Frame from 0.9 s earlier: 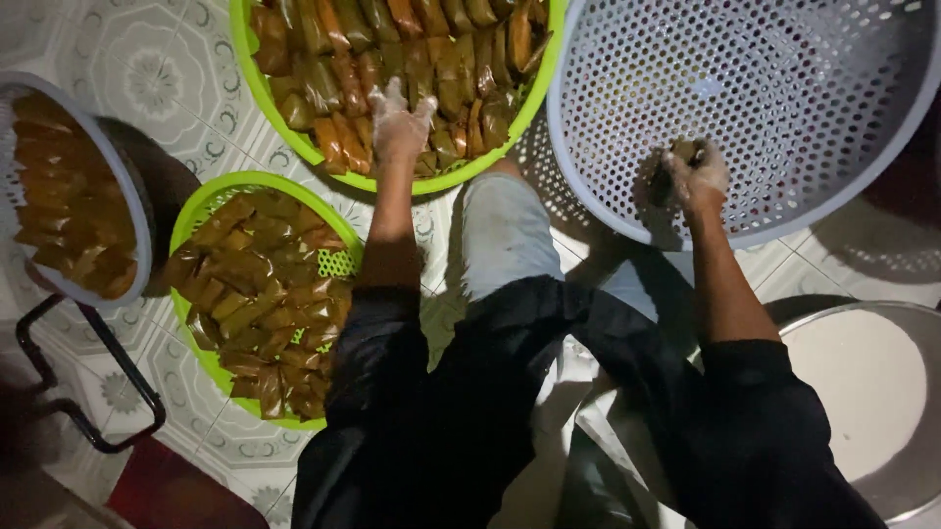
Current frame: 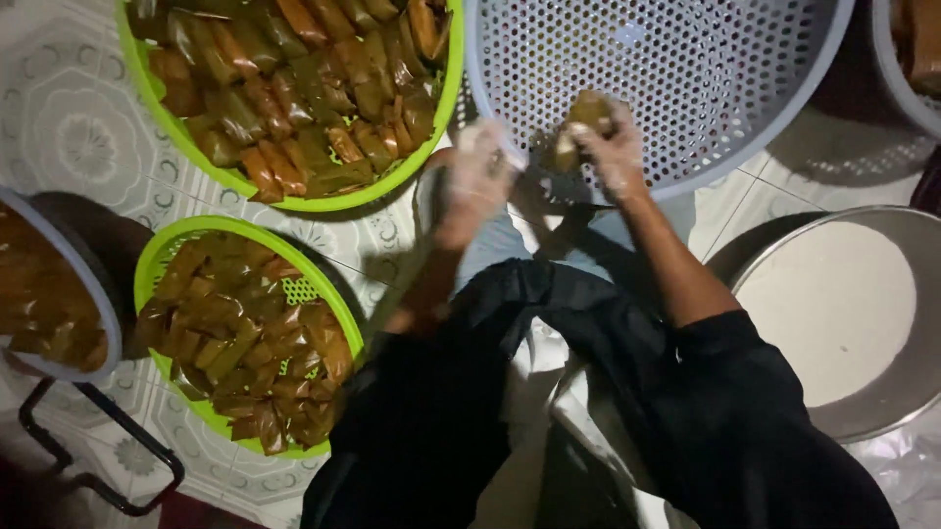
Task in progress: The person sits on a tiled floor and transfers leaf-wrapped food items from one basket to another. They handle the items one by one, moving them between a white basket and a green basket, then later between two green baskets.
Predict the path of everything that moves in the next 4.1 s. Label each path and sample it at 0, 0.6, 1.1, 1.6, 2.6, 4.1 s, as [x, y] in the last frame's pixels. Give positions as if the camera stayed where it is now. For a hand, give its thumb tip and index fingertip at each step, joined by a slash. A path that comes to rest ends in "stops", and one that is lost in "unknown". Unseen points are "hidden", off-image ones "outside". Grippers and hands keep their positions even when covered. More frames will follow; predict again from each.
olive leaf-wrapped parcel: [565, 153] [565, 153] [565, 153] [565, 153] [565, 153] [563, 172]
brownish leaf-wrapped parcel: [587, 118] [644, 135] [647, 140] [647, 140] [640, 128] hidden
olive-brown leaf-wrapped parcel: hidden hidden [511, 128] [693, 120] [665, 120] hidden
left hand: [500, 153]/[498, 121] [384, 97]/[332, 81] [517, 159]/[484, 126] [347, 162]/[325, 143] [349, 189]/[341, 161] [422, 179]/[427, 170]
right hand: [575, 126]/[590, 94] [652, 126]/[672, 108] [532, 140]/[538, 99] [686, 120]/[704, 91] [618, 142]/[680, 97] [630, 124]/[637, 109]

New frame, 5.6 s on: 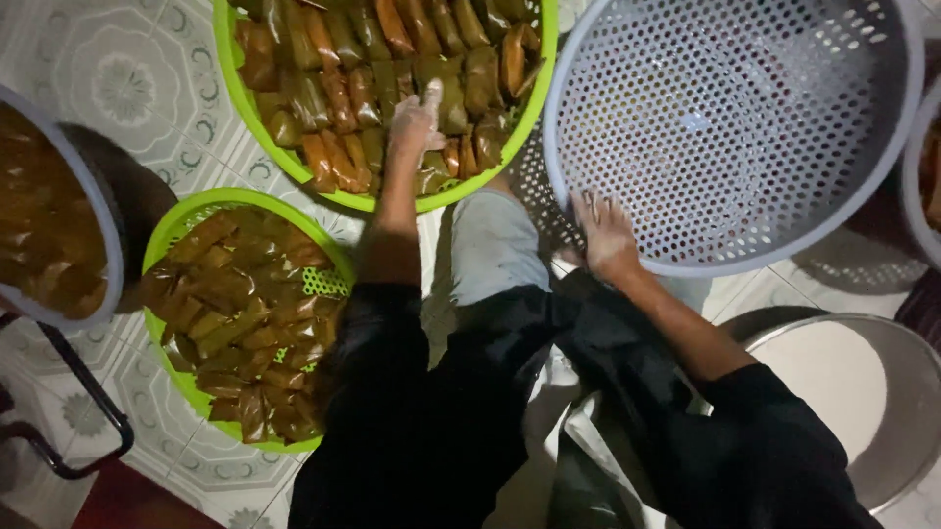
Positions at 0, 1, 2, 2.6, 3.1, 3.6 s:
large pale lavender perforated basket: [732, 115] [778, 104] [774, 147] stops
large green basket of leaf parcels: [385, 62] [385, 62] [385, 62] [408, 27] [423, 4] outside
small green basket of leaf parcels: [256, 319] [256, 319] [245, 326] [259, 323] [270, 316] [277, 304]
left hand: [442, 128]/[433, 93] [342, 267]/[344, 248] [349, 333]/[336, 327] [375, 277]/[331, 278] [324, 173]/[282, 177] [258, 226]/[249, 216]
right hand: [563, 238]/[576, 188] [653, 202]/[648, 173] [535, 127]/[549, 125] [538, 58]/[527, 63] [555, 66]/[554, 73] [593, 90]/[605, 89]

